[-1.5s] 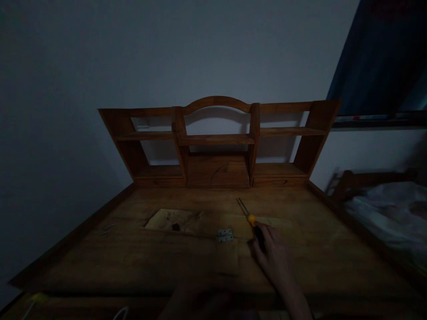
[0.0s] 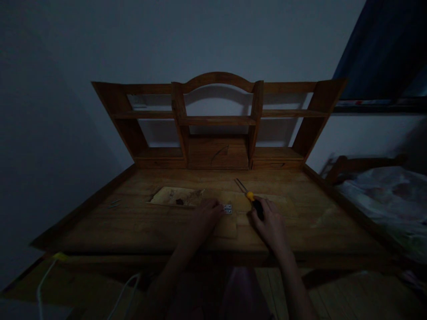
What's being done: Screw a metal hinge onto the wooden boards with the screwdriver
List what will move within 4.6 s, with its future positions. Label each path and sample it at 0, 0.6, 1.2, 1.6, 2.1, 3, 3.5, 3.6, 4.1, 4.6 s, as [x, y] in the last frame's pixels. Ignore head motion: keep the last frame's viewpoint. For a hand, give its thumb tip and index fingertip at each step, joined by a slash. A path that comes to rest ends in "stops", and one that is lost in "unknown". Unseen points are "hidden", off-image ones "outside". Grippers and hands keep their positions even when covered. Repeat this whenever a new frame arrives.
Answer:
left hand: [222, 212]/[222, 213] [217, 214]/[223, 212] [215, 208]/[214, 209] [139, 208]/[137, 206] [130, 204]/[130, 199] [217, 207]/[222, 207] stops

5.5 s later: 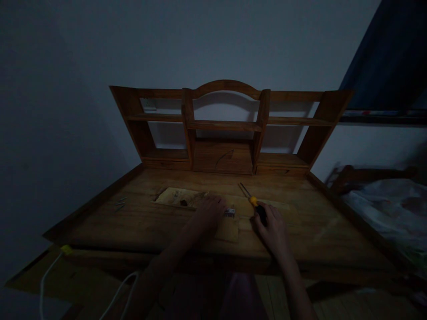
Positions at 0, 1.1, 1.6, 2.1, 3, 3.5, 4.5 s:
small metal hinge: [230, 212] [229, 212] [229, 213] [229, 213] [228, 210] [219, 212] [220, 211]
left hand: [224, 209]/[225, 207] [224, 210]/[226, 209] [224, 210]/[226, 209] [223, 210]/[225, 210] [225, 205]/[224, 206] [219, 205]/[221, 205] [214, 208]/[217, 207]

